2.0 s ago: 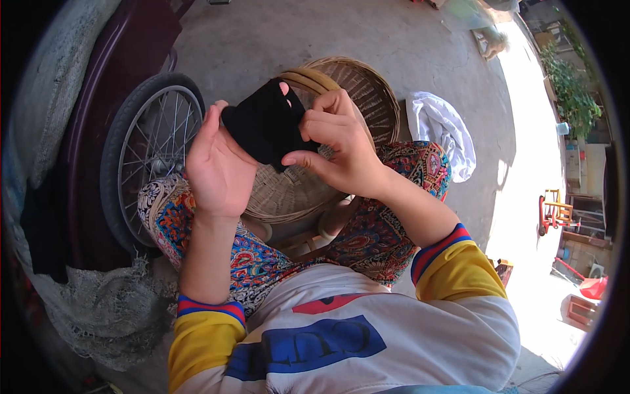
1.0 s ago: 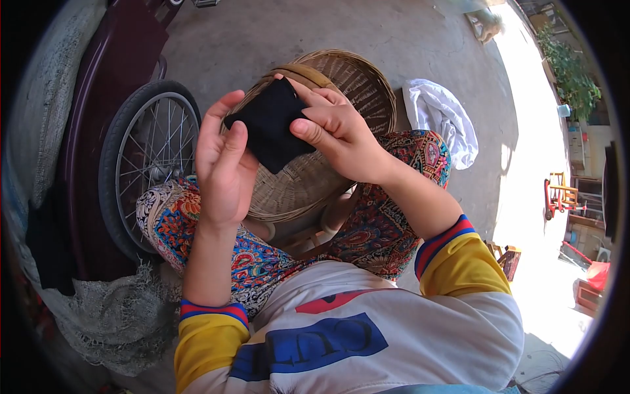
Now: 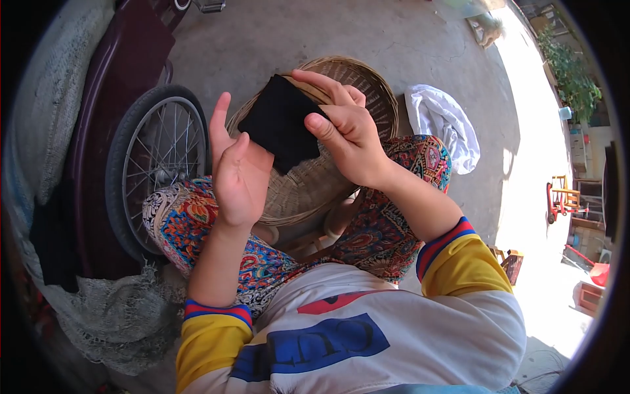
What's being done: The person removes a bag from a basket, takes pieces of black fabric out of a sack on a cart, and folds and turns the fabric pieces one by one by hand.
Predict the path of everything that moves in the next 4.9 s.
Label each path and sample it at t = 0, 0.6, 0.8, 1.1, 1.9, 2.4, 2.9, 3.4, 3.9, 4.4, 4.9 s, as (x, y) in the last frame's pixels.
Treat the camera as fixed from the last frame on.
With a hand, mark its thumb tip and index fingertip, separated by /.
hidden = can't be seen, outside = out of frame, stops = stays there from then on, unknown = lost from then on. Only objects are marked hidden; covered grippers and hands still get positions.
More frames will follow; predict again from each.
black fabric piece: (280, 118) (296, 126) (294, 130) (289, 132) (274, 128) (295, 127) (275, 123) (296, 135) (288, 132) (299, 161) (299, 161)
left hand: (245, 134)/(234, 90) (282, 143)/(259, 105) (284, 143)/(253, 106) (273, 143)/(247, 103) (245, 125)/(237, 97) (247, 135)/(252, 95) (236, 124)/(236, 92) (309, 162)/(265, 104) (262, 141)/(246, 97) (121, 151)/(104, 144) (48, 242)/(38, 250)
right hand: (303, 125)/(305, 134) (296, 128)/(320, 128) (301, 121)/(332, 129) (304, 122)/(327, 134) (284, 174)/(301, 140) (292, 138)/(303, 128) (302, 127)/(306, 143) (300, 127)/(311, 128) (312, 124)/(324, 140) (352, 65)/(337, 75) (349, 78)/(328, 94)

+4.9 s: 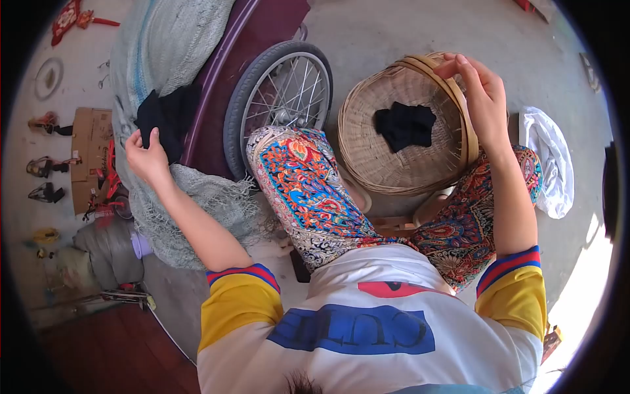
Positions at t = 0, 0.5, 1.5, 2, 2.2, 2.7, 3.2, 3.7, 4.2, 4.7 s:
black fabric piece: (162, 120) (361, 64) (398, 79) (419, 90) (421, 87) (428, 99) (422, 91) (400, 82) (421, 76) (411, 83)
left hand: (150, 129)/(136, 133) (341, 62)/(308, 37) (408, 82)/(397, 61) (422, 88)/(412, 70) (414, 83)/(408, 69) (379, 64)/(400, 65) (376, 62)/(392, 47) (374, 68)/(364, 62) (388, 84)/(381, 49) (371, 60)/(383, 44)
right hand: (459, 56)/(442, 69) (423, 94)/(410, 79) (409, 87)/(408, 67) (417, 78)/(422, 74) (421, 73)/(424, 74) (459, 45)/(435, 47) (433, 66)/(422, 68) (398, 118)/(424, 73) (421, 87)/(421, 74) (414, 89)/(427, 87)

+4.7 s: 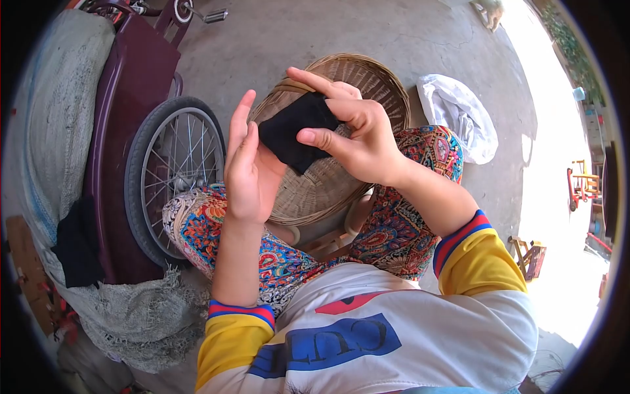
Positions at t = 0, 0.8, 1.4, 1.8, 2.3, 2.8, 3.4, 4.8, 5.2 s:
black fabric piece: (295, 126) (292, 123) (283, 129) (296, 128) (277, 118) (308, 189) (319, 189) (272, 134) (263, 139)
left hand: (245, 122)/(255, 92) (280, 144)/(250, 116) (298, 154)/(289, 161) (256, 140)/(253, 125) (218, 130)/(223, 115) (272, 164)/(277, 136) (299, 172)/(302, 170) (237, 137)/(233, 110) (211, 145)/(211, 107)
right hand: (299, 142)/(313, 129) (294, 145)/(303, 121) (300, 121)/(308, 113) (308, 126)/(322, 116) (308, 124)/(324, 116) (316, 172)/(328, 153) (328, 166)/(334, 148) (305, 147)/(312, 112) (298, 142)/(278, 146)

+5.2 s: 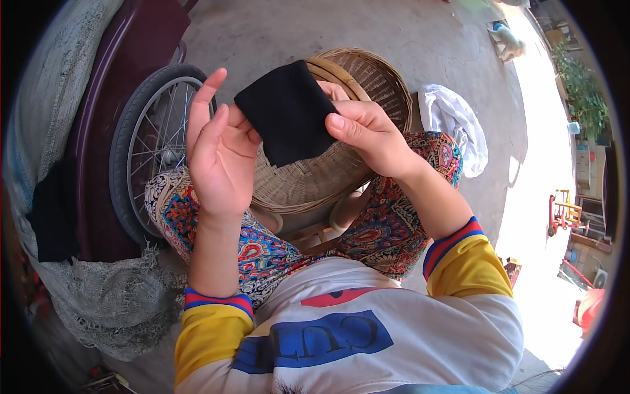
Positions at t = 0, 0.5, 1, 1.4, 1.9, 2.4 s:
black fabric piece: (286, 111) (302, 88) (296, 88) (293, 92) (288, 107) (300, 107)
left hand: (227, 107)/(230, 70) (290, 126)/(242, 84) (269, 105)/(261, 96) (272, 104)/(270, 100) (253, 108)/(249, 111) (243, 103)/(245, 81)
right hand: (326, 120)/(301, 122) (352, 98)/(304, 69) (346, 126)/(303, 76) (346, 131)/(301, 79) (305, 144)/(296, 86) (332, 94)/(304, 110)

